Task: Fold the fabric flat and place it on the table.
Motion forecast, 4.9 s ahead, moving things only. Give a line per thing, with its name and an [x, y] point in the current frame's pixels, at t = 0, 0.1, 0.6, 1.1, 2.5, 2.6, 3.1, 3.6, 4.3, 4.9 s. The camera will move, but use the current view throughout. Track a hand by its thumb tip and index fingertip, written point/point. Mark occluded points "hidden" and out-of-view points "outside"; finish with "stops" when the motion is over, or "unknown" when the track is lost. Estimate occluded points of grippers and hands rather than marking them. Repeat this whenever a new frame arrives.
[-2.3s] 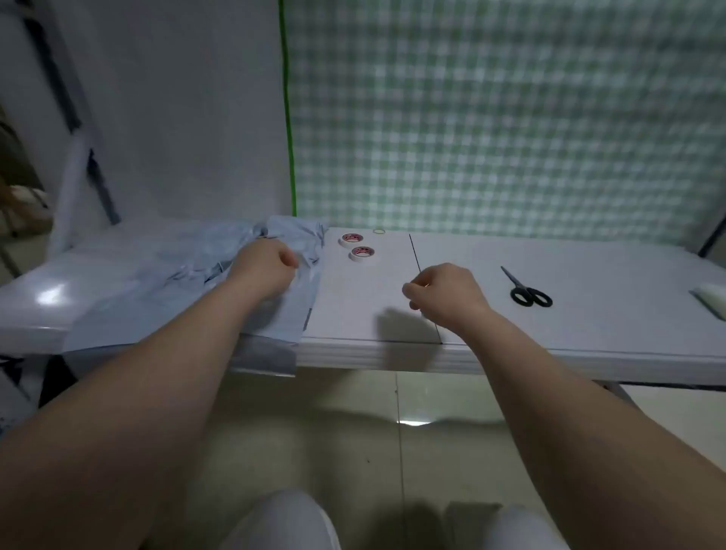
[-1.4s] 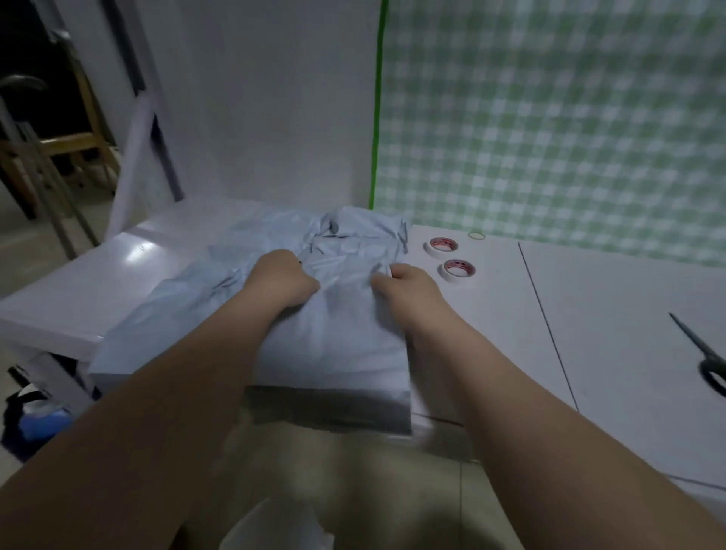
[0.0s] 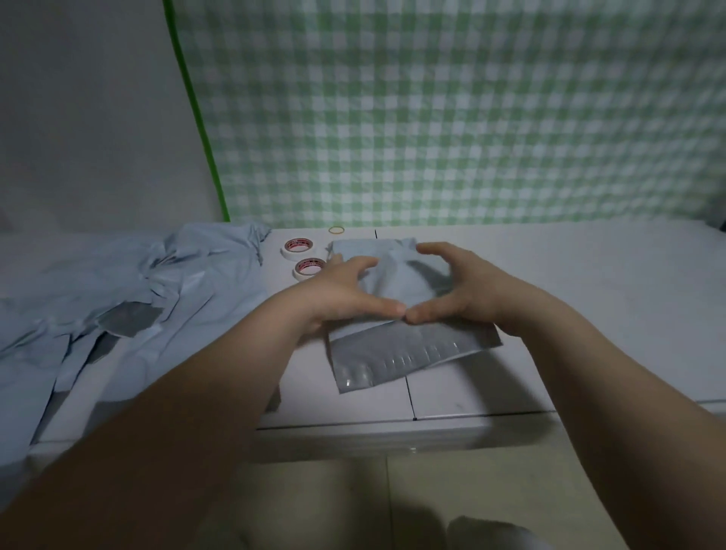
light gray plastic mailer bag (fabric): [403, 306] [399, 308] [400, 266] [400, 259] [390, 330] [394, 336] [391, 351] [399, 350] [405, 337] [407, 364]
left hand: [404, 311]/[377, 257] [390, 339]/[380, 270] [365, 243]/[364, 241] [321, 238]/[339, 241] [316, 341]/[325, 332] [321, 361]/[333, 345] [357, 299]/[367, 296] [390, 307]/[399, 282] [403, 327]/[411, 293] [398, 426]/[427, 378]
right hand: [402, 317]/[413, 244] [412, 330]/[409, 259] [457, 245]/[430, 249] [474, 231]/[457, 226] [479, 337]/[483, 339] [476, 353]/[471, 346] [425, 285]/[425, 280] [388, 307]/[394, 271] [410, 317]/[413, 285] [423, 387]/[411, 345]

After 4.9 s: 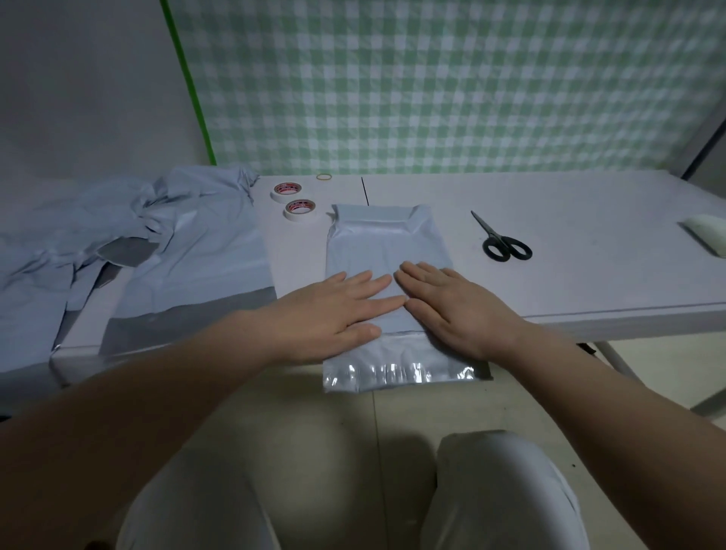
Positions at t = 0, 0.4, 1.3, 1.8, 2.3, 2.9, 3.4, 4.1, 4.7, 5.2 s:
light gray plastic mailer bag (fabric): [391, 284] [391, 286] [394, 259] [389, 257] stops
left hand: [383, 330]/[408, 292] [325, 354]/[380, 307] [344, 269]/[333, 285] [339, 274]/[342, 254] [349, 280]/[362, 284] [353, 287]/[376, 262] [371, 277]/[379, 281] [384, 287]/[382, 292] [390, 289]/[403, 268] [392, 289]/[403, 267]
right hand: [405, 299]/[395, 269] [446, 403]/[424, 302] [459, 268]/[462, 294] [454, 272]/[458, 281] [436, 265]/[449, 276] [423, 259]/[424, 256] [422, 269]/[417, 261] [384, 265]/[391, 259] [429, 263]/[418, 258] [457, 245]/[438, 238]

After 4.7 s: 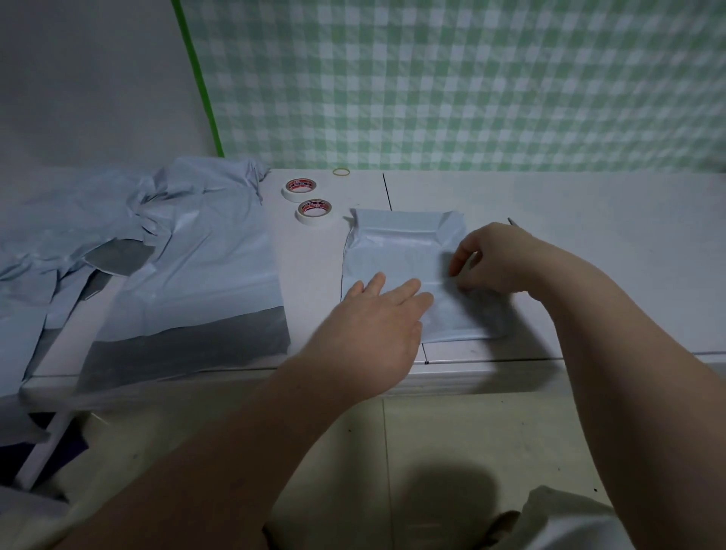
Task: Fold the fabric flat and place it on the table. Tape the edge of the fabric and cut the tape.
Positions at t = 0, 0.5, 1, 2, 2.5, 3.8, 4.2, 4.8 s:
light gray plastic mailer bag (fabric): [416, 273] [415, 272] [420, 280] [432, 300] [438, 310] [416, 288] [417, 280] [417, 280]
white tape roll with red core: [314, 212] [314, 212] [314, 212] [314, 212] [314, 212] [314, 212] [318, 209] [396, 260]
left hand: [417, 316]/[432, 288] [420, 316]/[432, 287] [416, 317]/[421, 275] [424, 381]/[394, 356] [362, 328]/[348, 336] [351, 327]/[354, 277] [307, 226]/[325, 206] [375, 255]/[394, 260]
right hand: [462, 282]/[449, 276] [497, 263]/[473, 252] [403, 378]/[430, 331] [413, 412]/[454, 357] [456, 355]/[490, 363] [499, 304]/[483, 286] [453, 256]/[436, 251] [398, 221]/[383, 251]

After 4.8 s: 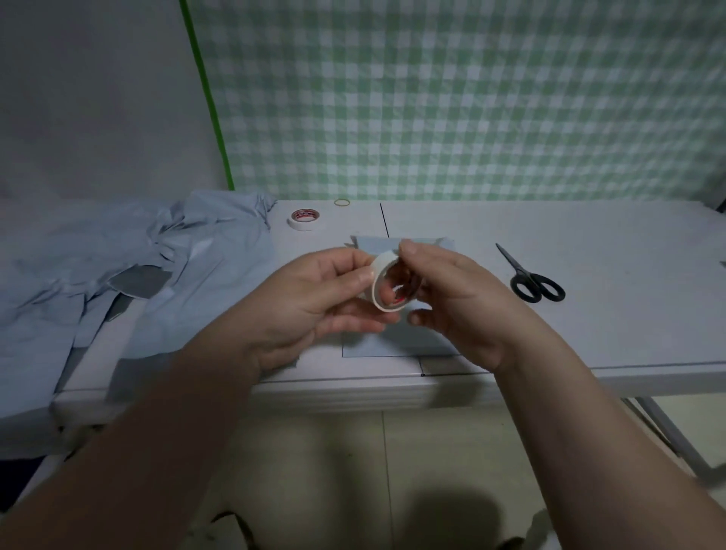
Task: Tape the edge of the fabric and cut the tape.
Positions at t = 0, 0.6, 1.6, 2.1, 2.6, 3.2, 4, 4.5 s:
white tape roll with red core: [392, 281] [402, 300] [403, 308] [401, 306] [414, 316] [421, 343] [432, 324] [438, 347]
left hand: [375, 277]/[391, 281] [381, 282]/[395, 279] [407, 323]/[417, 317] [403, 324]/[417, 317] [430, 341]/[419, 330] [434, 349]/[427, 296] [405, 323]/[407, 324] [400, 329]/[396, 341]
right hand: [394, 248]/[382, 274] [427, 297]/[408, 274] [422, 314]/[419, 305] [418, 314]/[419, 315] [424, 315]/[409, 326] [439, 345]/[415, 350] [419, 331]/[411, 325] [423, 351]/[429, 361]

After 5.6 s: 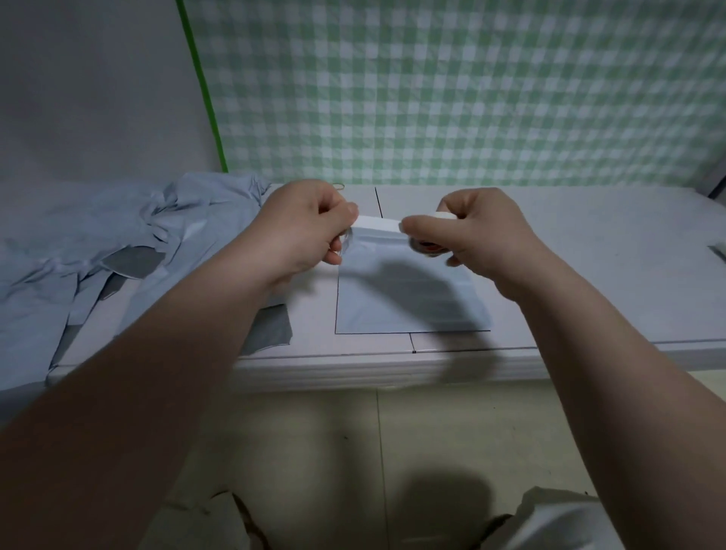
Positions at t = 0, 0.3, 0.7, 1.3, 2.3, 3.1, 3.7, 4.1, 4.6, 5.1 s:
white tape roll with red core: [432, 234] [422, 239] [420, 264] [404, 262] [400, 259] [393, 262] [393, 263] [398, 264] [413, 264] [412, 264]
left hand: [352, 202]/[348, 225] [362, 230]/[372, 238] [350, 255]/[359, 267] [345, 261]/[340, 271] [341, 263]/[331, 279] [367, 286]/[368, 265] [386, 293]/[360, 255] [385, 302]/[364, 263] [385, 302]/[364, 263] [397, 305]/[374, 263]
right hand: [401, 226]/[440, 235] [418, 206]/[410, 223] [399, 249]/[417, 259] [394, 242]/[402, 259] [379, 247]/[394, 260] [375, 247]/[393, 257] [392, 268]/[400, 269] [404, 259]/[403, 263] [436, 257]/[432, 269] [420, 258]/[416, 261]

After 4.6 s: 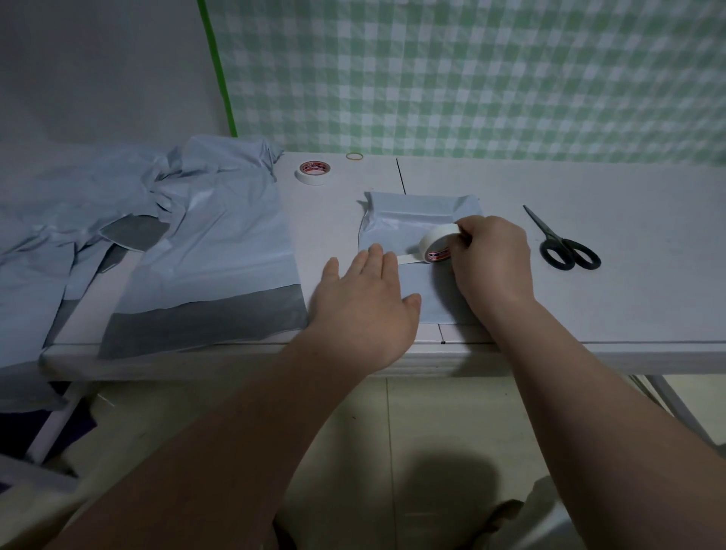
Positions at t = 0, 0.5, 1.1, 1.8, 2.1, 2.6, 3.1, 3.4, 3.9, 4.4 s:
white tape roll with red core: [441, 244] [440, 244] [441, 239] [449, 245] [444, 246] [445, 243] [445, 244] [448, 245] [478, 247] [477, 247]
left hand: [411, 285]/[388, 241] [424, 289]/[398, 241] [429, 289]/[404, 241] [429, 289]/[406, 241] [439, 287]/[416, 243] [437, 280]/[415, 242] [449, 289]/[424, 244] stops
right hand: [469, 237]/[463, 251] [450, 238]/[445, 240] [452, 231]/[437, 213] [467, 239]/[446, 215] [466, 242]/[443, 209] [472, 244]/[443, 202] [470, 244]/[447, 196] [468, 243]/[453, 209] [508, 240]/[477, 205] [503, 244]/[490, 225]

